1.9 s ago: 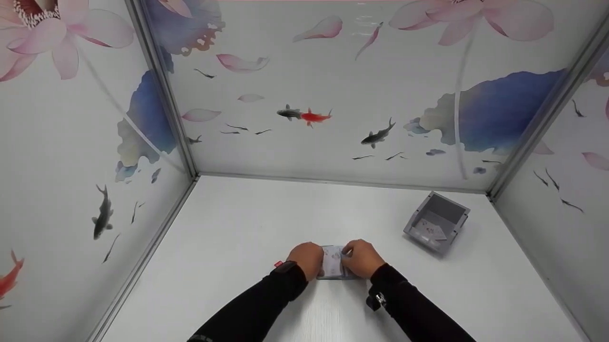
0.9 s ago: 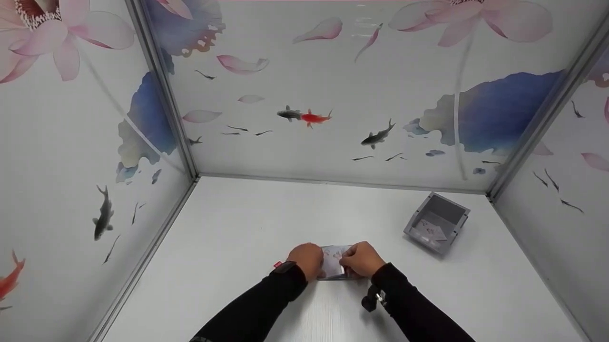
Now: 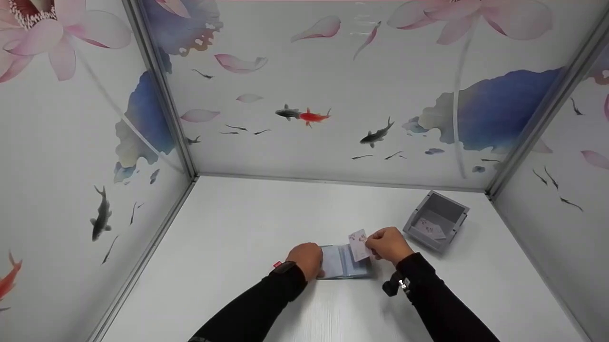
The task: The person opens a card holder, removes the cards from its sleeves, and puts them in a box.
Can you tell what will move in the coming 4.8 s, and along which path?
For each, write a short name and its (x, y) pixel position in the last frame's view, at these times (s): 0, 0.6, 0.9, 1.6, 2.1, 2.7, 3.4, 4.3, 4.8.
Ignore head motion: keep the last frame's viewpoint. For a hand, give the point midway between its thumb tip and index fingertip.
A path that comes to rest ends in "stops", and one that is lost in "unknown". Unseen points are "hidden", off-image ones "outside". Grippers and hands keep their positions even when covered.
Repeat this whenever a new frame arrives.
white card with pink print: (359, 245) (413, 216) (434, 218) (432, 220) (422, 225) hidden hidden (429, 229) (429, 229)
right hand: (371, 245) (424, 220) (441, 224) (439, 220) (434, 230) (429, 230) (400, 223) (332, 261) (330, 262)

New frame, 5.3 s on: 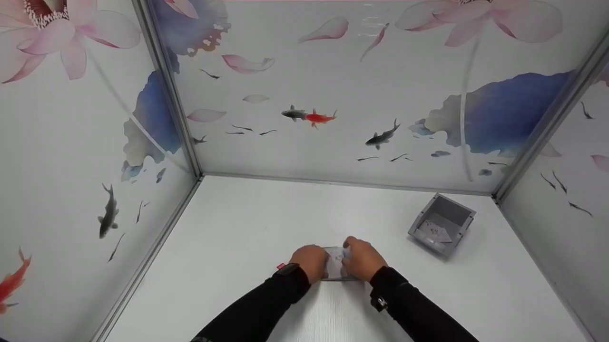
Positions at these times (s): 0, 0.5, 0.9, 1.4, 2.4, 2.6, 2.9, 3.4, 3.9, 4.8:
white card with pink print: (334, 262) (334, 262) (334, 262) (336, 262) (351, 259) (364, 246) (397, 226) (439, 223) hidden hidden
right hand: (347, 253) (362, 260) (357, 259) (348, 261) (362, 256) (376, 250) (407, 233) (441, 227) (432, 233) (427, 236)

